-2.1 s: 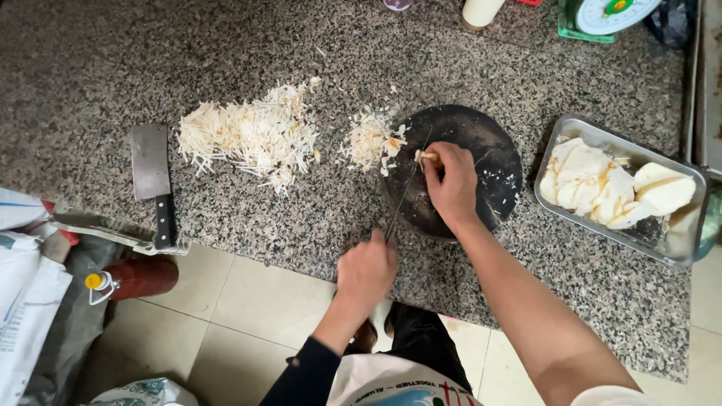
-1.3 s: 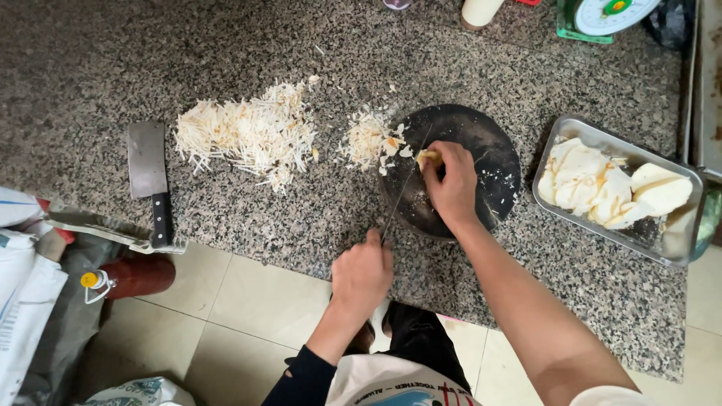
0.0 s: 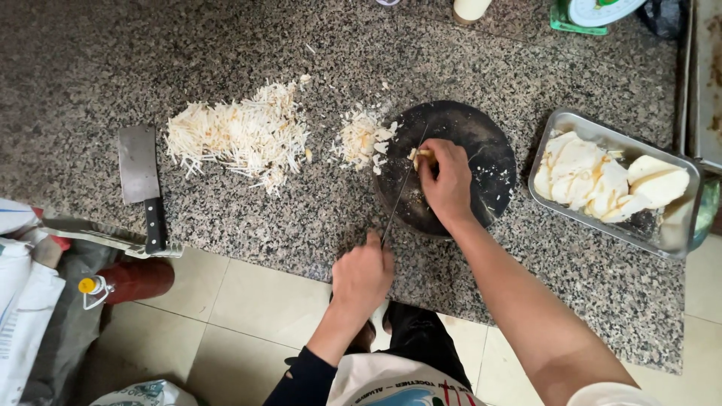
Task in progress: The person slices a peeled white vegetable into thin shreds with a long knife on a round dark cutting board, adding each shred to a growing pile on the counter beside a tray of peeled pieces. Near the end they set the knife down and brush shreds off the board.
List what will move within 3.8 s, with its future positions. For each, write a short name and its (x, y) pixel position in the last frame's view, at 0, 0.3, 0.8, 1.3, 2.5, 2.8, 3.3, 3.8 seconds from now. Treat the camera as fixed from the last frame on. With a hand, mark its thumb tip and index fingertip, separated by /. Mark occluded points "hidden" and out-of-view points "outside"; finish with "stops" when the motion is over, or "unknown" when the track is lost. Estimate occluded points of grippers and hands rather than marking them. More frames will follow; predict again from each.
long thin-bladed knife: (396, 204) (399, 196) (390, 220) (397, 207) (400, 200) (402, 194) (390, 209) (401, 202)
left hand: (385, 246)/(374, 243) (386, 241)/(374, 240) (377, 267)/(366, 263) (384, 249)/(374, 249) (387, 245)/(378, 243) (388, 242)/(377, 241) (377, 255)/(367, 249) (392, 243)/(380, 243)

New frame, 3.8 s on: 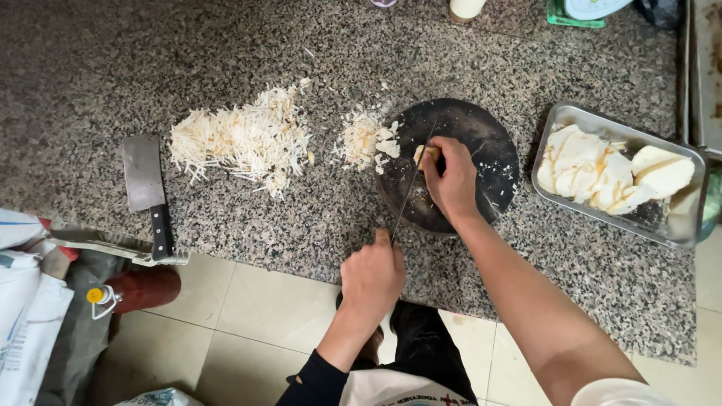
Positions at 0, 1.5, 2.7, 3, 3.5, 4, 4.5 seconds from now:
long thin-bladed knife: (404, 203) (403, 206) (378, 216) (406, 202) (404, 204) (403, 202) (407, 190)
left hand: (396, 245)/(384, 245) (392, 251)/(381, 250) (373, 261)/(363, 259) (395, 248)/(383, 242) (392, 248)/(381, 247) (391, 249)/(380, 248) (393, 238)/(383, 237)

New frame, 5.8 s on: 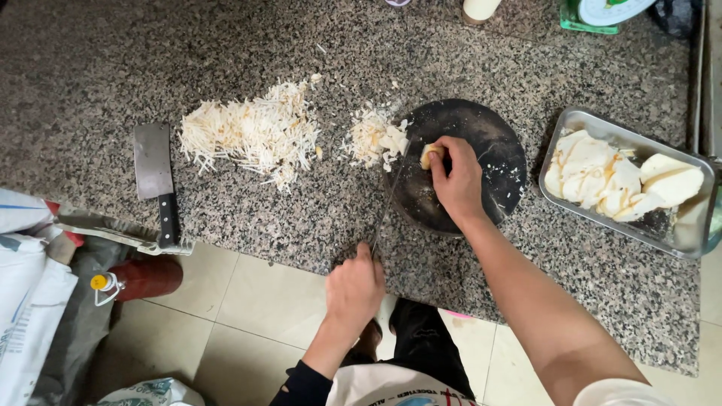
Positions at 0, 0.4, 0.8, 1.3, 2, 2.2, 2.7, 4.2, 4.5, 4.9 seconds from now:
long thin-bladed knife: (385, 212) (411, 200) (411, 200) (413, 191) (408, 207) (415, 188) (404, 208) (413, 193) (407, 209) (406, 210)
left hand: (375, 262)/(366, 259) (395, 246)/(385, 238) (399, 244)/(388, 240) (401, 238)/(389, 235) (396, 251)/(384, 246) (397, 238)/(387, 236) (388, 257)/(378, 248) (397, 243)/(385, 237) (392, 256)/(380, 239) (392, 255)/(380, 250)

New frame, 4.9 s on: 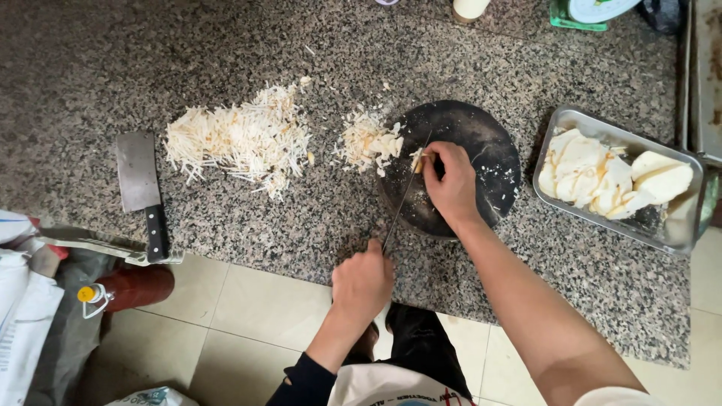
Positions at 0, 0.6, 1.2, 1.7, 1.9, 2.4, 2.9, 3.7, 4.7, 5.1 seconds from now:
long thin-bladed knife: (398, 211) (405, 193) (391, 226) (387, 209) (404, 201) (406, 202) (406, 204) (408, 193) (399, 215) (395, 221)
left hand: (385, 257)/(373, 252) (389, 244)/(377, 239) (376, 274)/(367, 270) (379, 250)/(369, 251) (392, 247)/(381, 248) (397, 249)/(384, 250) (395, 250)/(383, 250) (396, 240)/(386, 244) (386, 261)/(376, 257) (382, 272)/(371, 265)

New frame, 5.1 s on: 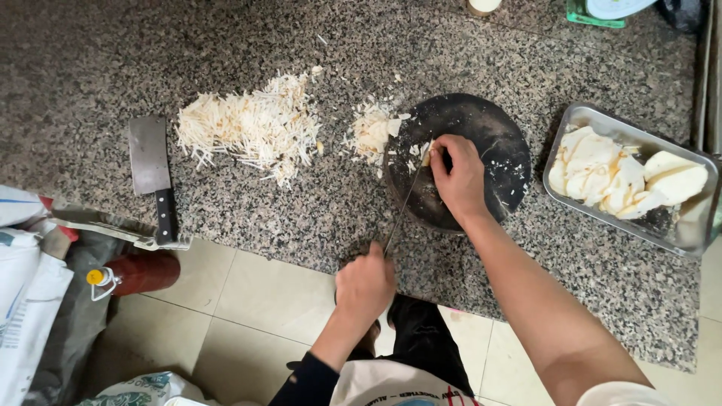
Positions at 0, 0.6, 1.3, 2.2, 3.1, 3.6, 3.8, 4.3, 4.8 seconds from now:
long thin-bladed knife: (400, 213) (412, 197) (412, 195) (408, 205) (401, 219) (412, 197) (412, 199) (415, 192) (416, 191)
left hand: (387, 263)/(376, 256) (399, 242)/(386, 239) (401, 239)/(390, 241) (398, 252)/(385, 246) (389, 264)/(378, 262) (397, 243)/(386, 237) (400, 245)/(387, 240) (403, 236)/(392, 240) (402, 237)/(392, 241)

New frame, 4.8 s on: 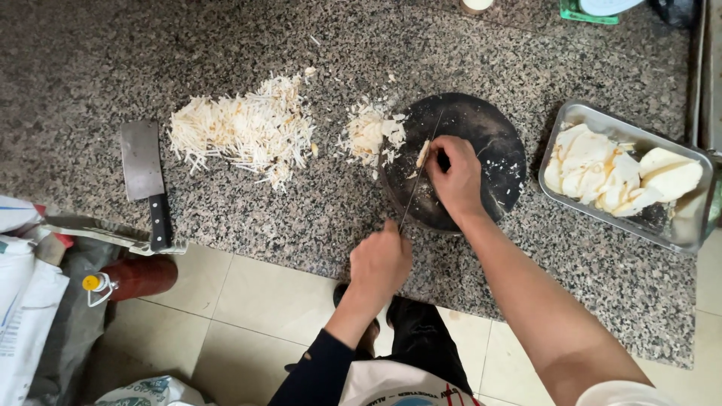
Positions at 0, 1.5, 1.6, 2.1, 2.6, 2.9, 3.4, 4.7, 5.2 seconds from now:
long thin-bladed knife: (413, 191) (399, 215) (403, 202) (396, 197) (400, 197) (397, 202) (401, 200) (413, 187) (407, 199)
left hand: (400, 237)/(390, 242) (386, 261)/(377, 260) (386, 251)/(377, 248) (386, 243)/(376, 240) (389, 244)/(378, 242) (385, 246)/(376, 242) (391, 241)/(379, 244) (394, 234)/(385, 230) (388, 249)/(380, 244)

